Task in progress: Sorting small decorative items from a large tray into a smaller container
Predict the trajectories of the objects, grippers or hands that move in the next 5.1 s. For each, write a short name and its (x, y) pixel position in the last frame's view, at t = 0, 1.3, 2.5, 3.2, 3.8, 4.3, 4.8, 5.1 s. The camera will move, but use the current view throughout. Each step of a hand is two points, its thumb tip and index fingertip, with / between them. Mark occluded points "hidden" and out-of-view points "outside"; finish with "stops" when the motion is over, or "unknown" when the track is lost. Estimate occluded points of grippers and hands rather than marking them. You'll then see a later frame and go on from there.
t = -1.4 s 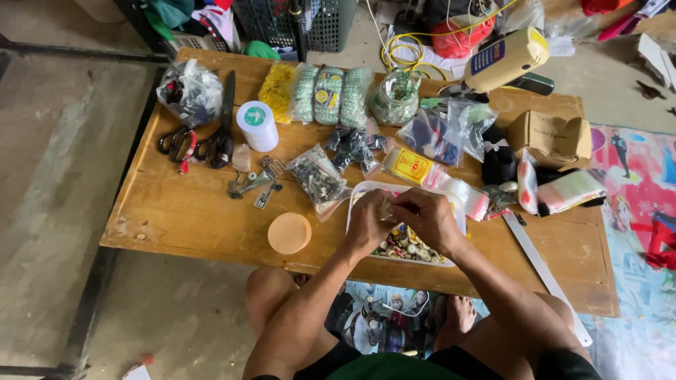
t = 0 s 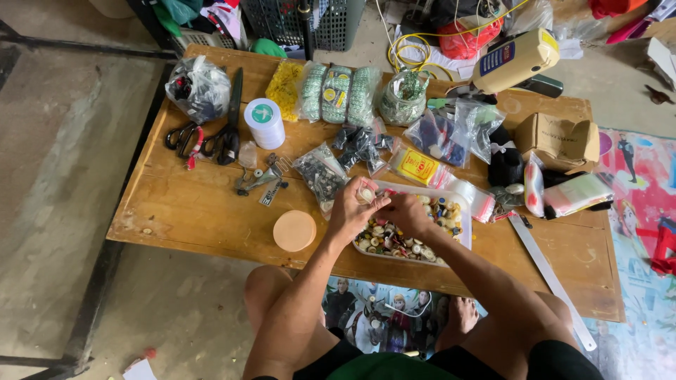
small zip bag of cream buttons: (365, 195) (399, 210) stops
left hand: (389, 199)/(375, 190) (417, 213)/(405, 204) (404, 205)/(412, 207) (399, 202)/(401, 204) (402, 201)/(402, 203) (401, 201)/(402, 201) (403, 204)/(404, 206) (412, 205)/(410, 209)
right hand: (376, 219)/(379, 215) (405, 204)/(404, 199) (405, 211)/(404, 210) (409, 207)/(410, 191) (410, 209)/(409, 207) (410, 207)/(409, 204) (405, 208)/(404, 206) (405, 207)/(406, 205)

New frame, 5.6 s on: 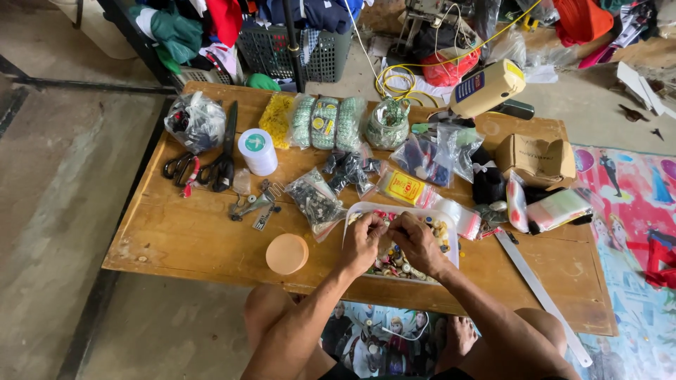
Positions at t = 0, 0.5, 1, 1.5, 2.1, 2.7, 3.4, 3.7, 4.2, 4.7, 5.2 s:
small zip bag of cream buttons: (384, 239) (382, 235) (386, 234) (384, 247) (362, 203) (333, 162) stops
small empty clear zip bag: hidden hidden hidden hidden hidden hidden (464, 212) (464, 202) (409, 229) (389, 227) (387, 233)
left hand: (387, 227)/(388, 232) (383, 225)/(381, 228) (386, 223)/(385, 224) (388, 238)/(388, 237) (337, 198)/(341, 195) (346, 206)/(352, 203) (354, 211)/(359, 207) (357, 211)/(361, 207) (401, 237)/(406, 231) (395, 233)/(380, 238) (397, 239)/(381, 237)
right hand: (389, 232)/(390, 230) (388, 234)/(394, 230) (396, 231)/(394, 231) (394, 242)/(391, 241) (377, 199)/(374, 201) (412, 210)/(410, 207) (463, 213)/(464, 208) (462, 197)/(465, 193) (400, 222)/(401, 230) (398, 221)/(400, 231) (396, 231)/(390, 227)

